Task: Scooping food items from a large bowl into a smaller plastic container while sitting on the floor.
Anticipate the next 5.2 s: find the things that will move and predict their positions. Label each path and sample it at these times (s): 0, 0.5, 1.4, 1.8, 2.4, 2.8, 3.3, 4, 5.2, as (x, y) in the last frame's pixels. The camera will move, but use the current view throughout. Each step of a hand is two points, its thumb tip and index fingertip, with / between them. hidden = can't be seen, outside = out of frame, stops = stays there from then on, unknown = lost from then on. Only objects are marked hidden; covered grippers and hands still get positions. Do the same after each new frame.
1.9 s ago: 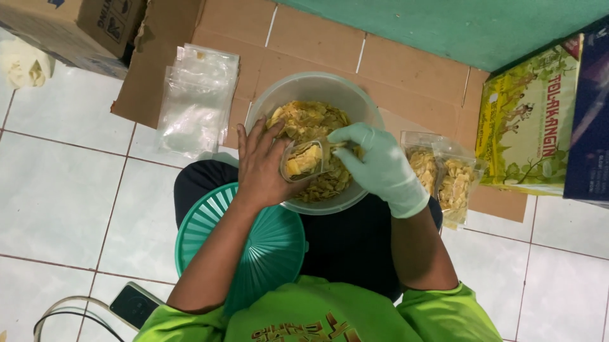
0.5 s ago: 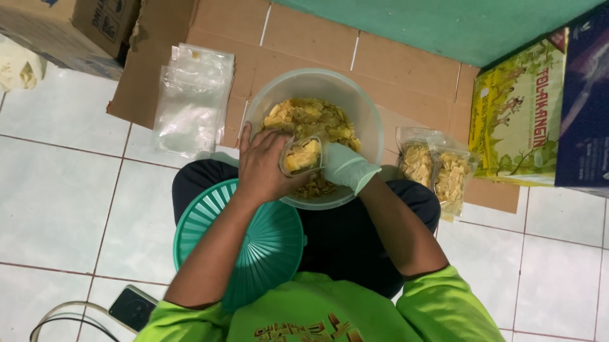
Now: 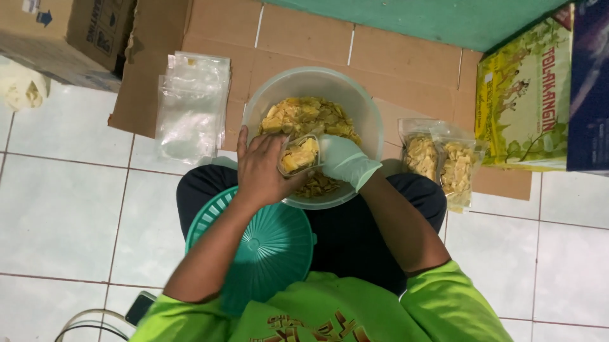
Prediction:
clear plastic pouch of chips: (300, 155) (296, 157) (293, 157) (292, 162) (295, 157) (294, 160) (295, 159) (295, 160) (287, 159)
left hand: (315, 171)/(289, 137) (310, 174)/(285, 138) (304, 172)/(284, 142) (304, 176)/(284, 145) (308, 175)/(288, 142) (306, 175)/(289, 142) (306, 175)/(285, 141) (306, 176)/(284, 143) (299, 174)/(279, 140)
right hand: (315, 166)/(314, 146) (317, 139)/(309, 130) (316, 141)/(313, 134) (302, 146)/(306, 141) (306, 129)/(309, 129) (315, 131)/(304, 130) (315, 139)/(305, 135) (328, 141)/(321, 148) (305, 143)/(293, 131)

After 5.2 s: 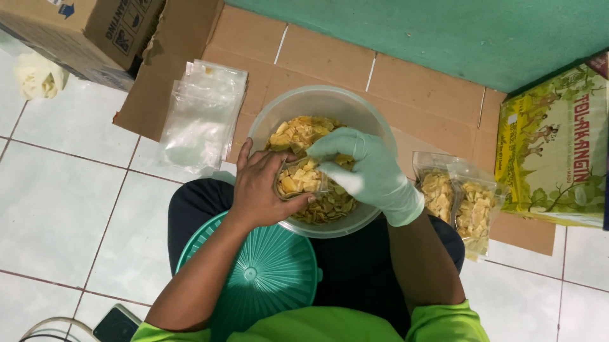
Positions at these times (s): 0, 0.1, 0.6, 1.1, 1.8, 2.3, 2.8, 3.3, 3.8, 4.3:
left hand: (312, 194)/(294, 159) (312, 194)/(294, 159) (312, 194)/(293, 159) (312, 195)/(293, 160) (312, 194)/(293, 160) (308, 195)/(294, 159) (299, 196)/(294, 159) (308, 194)/(292, 162) stops
right hand: (321, 164)/(310, 151) (324, 156)/(313, 148) (314, 167)/(303, 157) (322, 169)/(310, 157) (318, 183)/(303, 164) (310, 196)/(300, 173) (307, 210)/(302, 173) (330, 189)/(325, 140) (342, 215)/(344, 200) (328, 190)/(332, 190)

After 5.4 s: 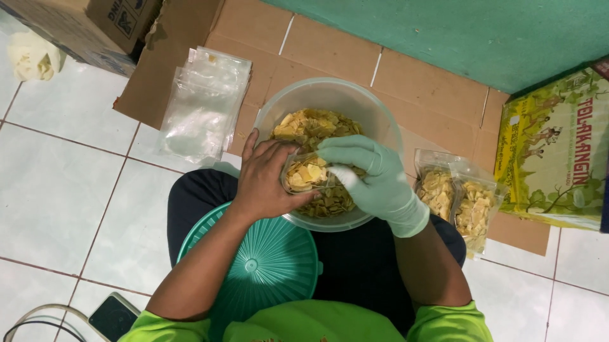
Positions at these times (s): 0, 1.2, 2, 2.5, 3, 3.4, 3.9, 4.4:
clear plastic pouch of chips: (307, 174) (314, 166) (305, 169) (312, 166) (323, 155) (323, 153) (320, 146) (318, 142)
left hand: (315, 189)/(298, 151) (312, 197)/(296, 153) (319, 204)/(307, 143) (325, 206)/(304, 123) (304, 191)/(297, 148) (313, 179)/(298, 149) (320, 179)/(288, 138) (323, 185)/(275, 118)
right hand: (332, 167)/(325, 147) (325, 188)/(327, 161) (338, 172)/(330, 156) (348, 160)/(338, 146) (365, 149)/(356, 134) (351, 162)/(345, 133) (362, 133)/(356, 123) (365, 141)/(358, 129)

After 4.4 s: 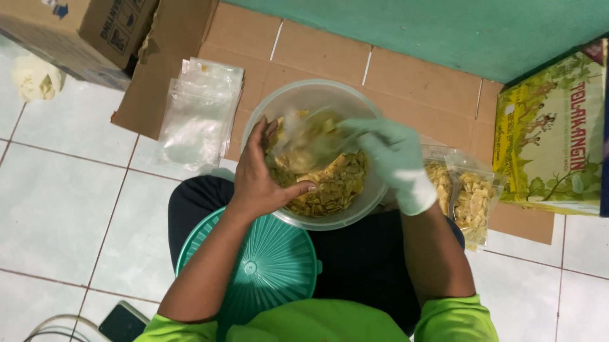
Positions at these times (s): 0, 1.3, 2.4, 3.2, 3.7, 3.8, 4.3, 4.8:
clear plastic pouch of chips: (306, 141) (289, 152) (282, 163) (285, 164) (295, 174) stops
left hand: (314, 183)/(262, 119) (317, 194)/(255, 118) (311, 187)/(251, 128) (311, 199)/(259, 134) (311, 204)/(280, 141) (310, 204)/(273, 140) (314, 191)/(287, 147) (316, 195)/(287, 142)
right hand: (353, 137)/(345, 125) (322, 168)/(312, 136) (311, 176)/(299, 147) (307, 196)/(304, 163) (328, 210)/(321, 180) (331, 206)/(324, 182) (334, 175)/(334, 173) (323, 155)/(325, 138)

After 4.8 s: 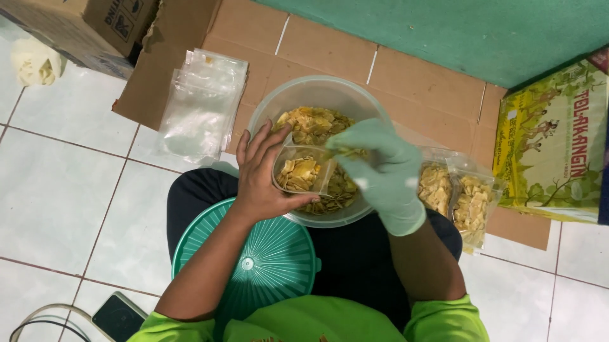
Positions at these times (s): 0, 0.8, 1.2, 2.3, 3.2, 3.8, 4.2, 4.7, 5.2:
left hand: (322, 194)/(295, 139) (318, 195)/(284, 134) (315, 192)/(283, 138) (319, 195)/(283, 137) (319, 192)/(284, 140) stops
right hand: (334, 153)/(337, 136) (337, 137)/(334, 123) (324, 184)/(321, 159) (336, 167)/(336, 166) (339, 139)/(336, 124) (327, 203)/(319, 174) (330, 199)/(322, 178) (330, 194)/(322, 182) (343, 166)/(329, 156)

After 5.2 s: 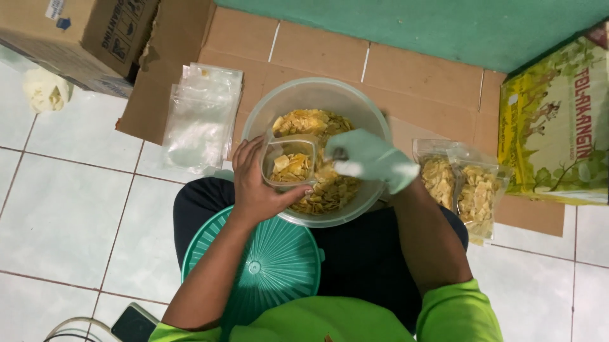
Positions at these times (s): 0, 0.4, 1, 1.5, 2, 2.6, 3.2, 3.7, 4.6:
clear plastic pouch of chips: (290, 163) (294, 166) (293, 166) (297, 162) (293, 162) (290, 162) (273, 164) (275, 171) (264, 164)
left hand: (311, 189)/(273, 145) (311, 188)/(278, 142) (312, 189)/(274, 137) (313, 183)/(276, 138) (306, 180)/(274, 143) (302, 179)/(271, 147) (297, 179)/(261, 149) (298, 184)/(270, 151) (294, 178)/(263, 153)
right hand: (337, 164)/(323, 156) (334, 143)/(335, 123) (316, 158)/(308, 145) (313, 155)/(299, 142) (303, 174)/(299, 141) (317, 133)/(285, 147) (309, 189)/(311, 173) (306, 171)/(277, 160) (304, 162)/(301, 166)

